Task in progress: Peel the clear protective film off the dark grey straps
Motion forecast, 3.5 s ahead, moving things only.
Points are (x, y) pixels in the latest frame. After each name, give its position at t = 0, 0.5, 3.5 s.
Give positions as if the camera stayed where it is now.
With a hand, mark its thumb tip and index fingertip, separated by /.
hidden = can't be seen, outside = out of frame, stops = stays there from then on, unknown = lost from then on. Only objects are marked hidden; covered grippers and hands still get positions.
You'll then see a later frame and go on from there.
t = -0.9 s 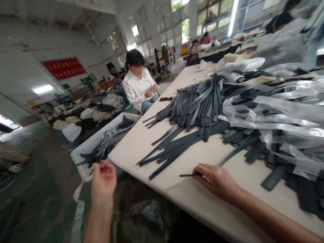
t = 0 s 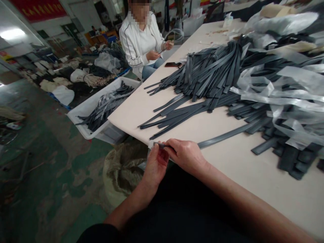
dark grey strap: (218, 140) (207, 154) (143, 213)
clear plastic film sleeve: (151, 145) (137, 154) (139, 184)
left hand: (157, 143)/(159, 144) (151, 160)/(155, 159) (117, 148)/(121, 143)
right hand: (167, 147)/(169, 149) (168, 166)/(160, 156) (194, 183)/(185, 185)

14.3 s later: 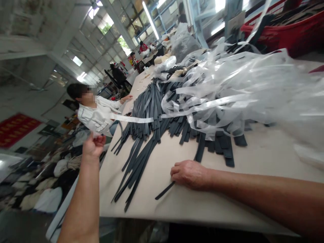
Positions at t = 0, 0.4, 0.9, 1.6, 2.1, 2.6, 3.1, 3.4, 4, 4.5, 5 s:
dark grey strap: (199, 152) (175, 173) (160, 184) (164, 178) (159, 181) (164, 185) (171, 184) (173, 183) (173, 187) (168, 197) (170, 201)
clear plastic film sleeve: (144, 119) (122, 169) (138, 164) (143, 154) (101, 179) (115, 183) (112, 186) (113, 187) (107, 205) (104, 211) (110, 211)
left hand: (97, 131)/(96, 136) (119, 187)/(119, 188) (143, 193)/(144, 186) (166, 195)/(169, 195) (9, 202)/(14, 201) (110, 182)/(110, 185) (122, 180)/(122, 181) (124, 180)/(124, 181) (123, 194)/(126, 192) (119, 200)/(121, 195) (125, 199)/(126, 197)
right hand: (175, 181)/(180, 184) (160, 167)/(160, 172) (138, 177)/(141, 180) (143, 165)/(144, 168) (139, 168)/(144, 168) (143, 186)/(149, 190) (149, 187)/(155, 194) (150, 185)/(155, 191) (151, 192)/(157, 198) (146, 201)/(152, 206) (146, 205)/(153, 211)

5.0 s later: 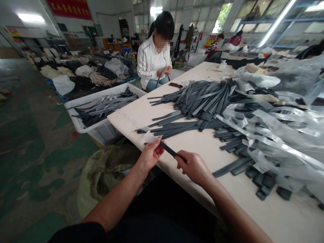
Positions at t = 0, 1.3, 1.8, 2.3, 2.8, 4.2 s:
dark grey strap: (205, 173) (205, 176) (205, 176) (208, 176) (189, 162) (182, 177)
clear plastic film sleeve: (148, 136) (150, 135) (149, 137) (150, 144) (143, 133) (155, 136)
left hand: (160, 140)/(160, 139) (160, 139)/(160, 140) (161, 141)/(160, 142) (164, 147)/(161, 146) (154, 139)/(154, 139) (174, 162)/(175, 162)
right hand: (177, 158)/(177, 165) (179, 160)/(179, 167) (178, 162)/(178, 168) (179, 163)/(181, 171) (178, 158)/(178, 164) (189, 191)/(191, 206)

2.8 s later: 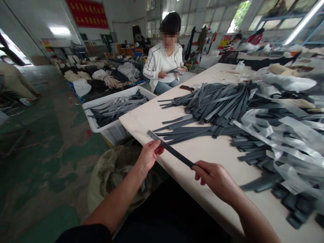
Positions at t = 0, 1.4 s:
dark grey strap: (201, 171) (194, 186)
clear plastic film sleeve: (153, 136) (165, 140)
left hand: (164, 143)/(163, 144) (185, 170)/(186, 169)
right hand: (189, 165)/(189, 172) (201, 203)/(203, 220)

